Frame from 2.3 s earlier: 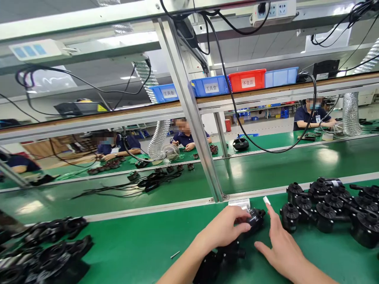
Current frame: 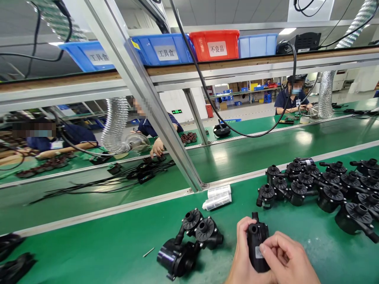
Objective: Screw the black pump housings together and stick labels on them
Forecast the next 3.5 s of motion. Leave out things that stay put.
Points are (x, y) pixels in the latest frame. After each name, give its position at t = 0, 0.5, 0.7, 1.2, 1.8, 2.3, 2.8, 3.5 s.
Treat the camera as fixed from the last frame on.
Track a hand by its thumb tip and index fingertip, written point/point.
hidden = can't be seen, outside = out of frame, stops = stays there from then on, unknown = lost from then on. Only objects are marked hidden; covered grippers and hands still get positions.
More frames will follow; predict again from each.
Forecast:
black pump housing: (259, 245) (269, 246) (291, 220) (299, 210) stops
left hand: (282, 276)/(253, 224) (274, 273)/(265, 238) (251, 258)/(251, 225) (212, 206)/(210, 202) (215, 205)/(216, 195) (214, 198)/(216, 196) (214, 195)/(217, 192) (214, 194)/(212, 196)
right hand: (261, 245)/(264, 260) (265, 259)/(265, 223) (287, 227)/(291, 205) (224, 204)/(227, 194) (223, 195)/(222, 191) (223, 196)/(223, 201) (225, 196)/(223, 197) (226, 193)/(226, 178)

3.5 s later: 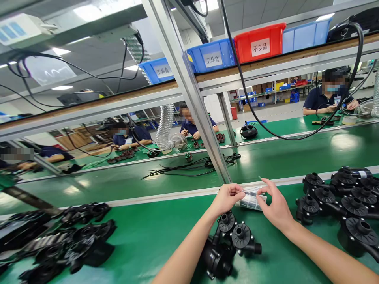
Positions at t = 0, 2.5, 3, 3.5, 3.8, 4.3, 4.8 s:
black pump housing: (243, 239) hidden (319, 262) (323, 265) (325, 265) (326, 266) (323, 264)
curled label sheet: (250, 199) hidden (257, 201) stops
small silver label: hidden hidden (321, 220) (322, 216) (324, 217) (335, 219) (331, 216)
small silver label: hidden hidden (334, 217) (333, 213) (339, 213) (346, 215) (344, 212)

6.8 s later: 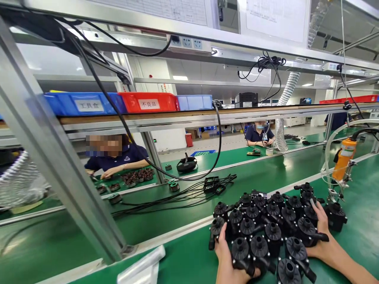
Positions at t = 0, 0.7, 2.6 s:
bunch of black pump housings: (271, 222) (266, 183) (290, 168)
small silver label: (313, 203) (283, 173) hidden
left hand: (251, 267)/(225, 224) (256, 199)/(248, 187) (231, 195)/(227, 187)
right hand: (296, 239)/(310, 205) (273, 194)/(283, 175) unknown

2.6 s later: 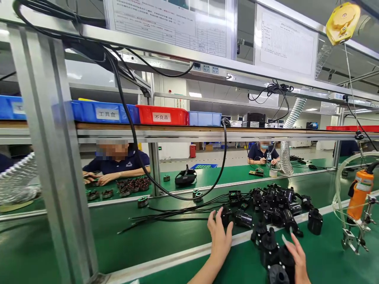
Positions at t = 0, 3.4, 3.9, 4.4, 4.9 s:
small silver label: hidden (248, 210) (262, 203) (256, 232) outside
small silver label: hidden (251, 201) (269, 199) (274, 199) (251, 249)

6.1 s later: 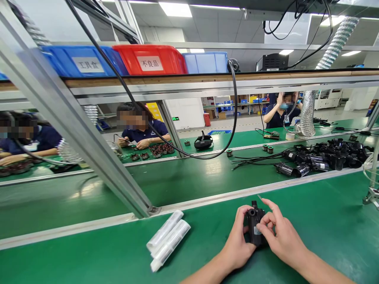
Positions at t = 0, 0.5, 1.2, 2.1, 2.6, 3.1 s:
black pump housing: hidden hidden hidden outside (245, 225) (241, 226)
black pump housing: (256, 226) (255, 226) (284, 177) hidden hidden hidden
small silver label: (260, 198) (257, 205) hidden hidden hidden (252, 222)
left hand: (264, 239)/(256, 212) (263, 240)/(256, 212) (237, 257)/(235, 218) outside/(167, 266) (238, 205)/(239, 209) (236, 222)/(238, 206)
right hand: (261, 224)/(261, 201) (262, 226)/(258, 207) (282, 181)/(290, 165) unknown

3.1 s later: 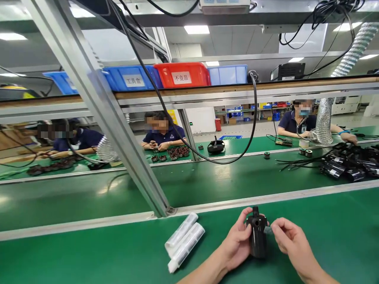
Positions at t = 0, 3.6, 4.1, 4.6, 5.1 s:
black pump cover: hidden outside outside (172, 269) (197, 260)
left hand: (254, 229)/(253, 212) outside outside outside/(190, 272) outside/(207, 268)

